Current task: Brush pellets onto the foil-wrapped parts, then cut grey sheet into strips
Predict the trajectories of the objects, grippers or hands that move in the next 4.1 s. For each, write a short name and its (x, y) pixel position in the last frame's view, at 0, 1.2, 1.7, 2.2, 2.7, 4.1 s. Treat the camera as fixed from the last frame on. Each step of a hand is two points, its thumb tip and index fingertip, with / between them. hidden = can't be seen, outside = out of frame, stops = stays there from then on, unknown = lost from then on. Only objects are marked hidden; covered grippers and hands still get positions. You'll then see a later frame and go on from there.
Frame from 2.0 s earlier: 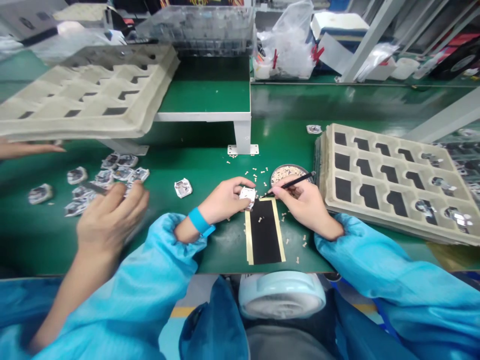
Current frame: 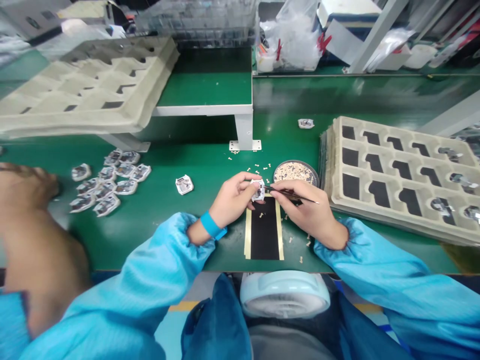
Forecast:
black tweezers: (291, 195) (296, 194) (358, 214) outside (473, 192) (298, 163)
small white plastic housing: (258, 191) (258, 187) (248, 176) (271, 182) (281, 192) (271, 170)
small dark electronic insert: hidden hidden hidden hidden (425, 196) (280, 168)
left hand: (264, 184)/(262, 180) (261, 180)/(262, 176) (259, 183)/(253, 163) (280, 179)/(270, 170) (293, 183)/(281, 180) (280, 182)/(277, 156)
right hand: (276, 196)/(272, 190) (280, 197)/(279, 194) (354, 216)/(327, 230) outside (443, 197)/(424, 187) (286, 172)/(282, 175)

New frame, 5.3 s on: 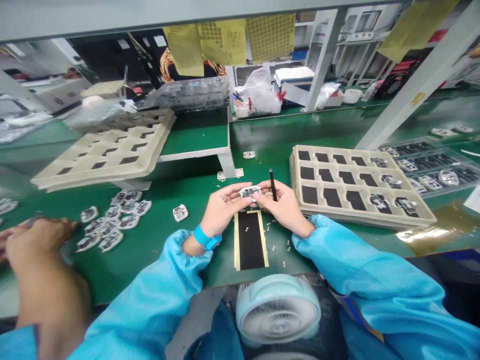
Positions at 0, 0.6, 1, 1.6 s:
black tweezers: (273, 187) (268, 188) (269, 190) (255, 199)
small white plastic housing: (250, 192) (248, 196) (245, 200) (242, 198)
small dark electronic insert: (252, 192) (250, 197) (248, 202) hidden
left hand: (254, 200)/(252, 185) (252, 197)/(251, 193) (246, 200)/(249, 196) (244, 200)/(247, 197)
right hand: (253, 197)/(256, 189) (251, 196)/(255, 196) (256, 194)/(255, 193) (252, 203)/(251, 201)

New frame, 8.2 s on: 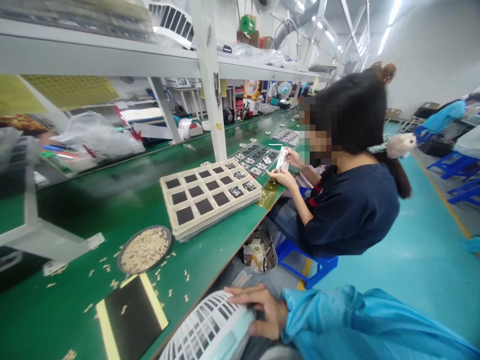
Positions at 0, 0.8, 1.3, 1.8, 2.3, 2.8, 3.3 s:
light blue portable fan: (206, 332) (207, 333) (211, 325) (205, 357) (209, 353) stops
right hand: (251, 328)/(232, 298) (228, 297)/(218, 289) (230, 290)/(215, 287) (231, 295)/(222, 287) (232, 291)/(224, 288) stops

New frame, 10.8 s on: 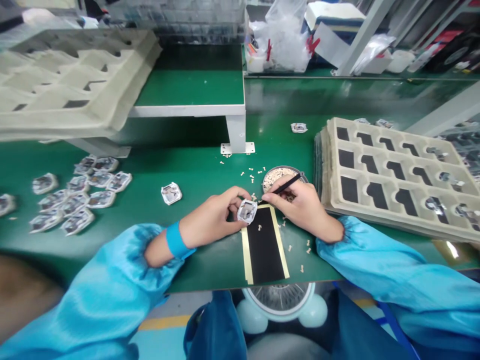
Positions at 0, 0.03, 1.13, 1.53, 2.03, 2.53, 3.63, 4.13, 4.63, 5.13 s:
black tweezers: (282, 187) (282, 187) (288, 188) (313, 192) (301, 201) (295, 202) (300, 205) (302, 203) (301, 202) (347, 196)
small white plastic housing: (247, 211) (247, 211) (248, 210) (249, 205) (252, 210) (252, 211) (253, 207) (251, 205) (248, 204) (242, 185)
left hand: (246, 223)/(251, 203) (246, 223)/(251, 203) (250, 223)/(248, 202) (260, 218)/(254, 198) (256, 207)/(252, 199) (258, 207)/(252, 199) (258, 200)/(253, 196) (256, 196)/(251, 194) (252, 195)/(249, 192) (247, 191)/(237, 171)
right hand: (263, 197)/(271, 193) (263, 197)/(270, 194) (271, 196)/(275, 193) (288, 195)/(294, 192) (273, 207)/(282, 201) (271, 208)/(276, 203) (274, 211)/(277, 204) (276, 210)/(282, 202) (276, 211)/(283, 202) (344, 194)/(321, 208)

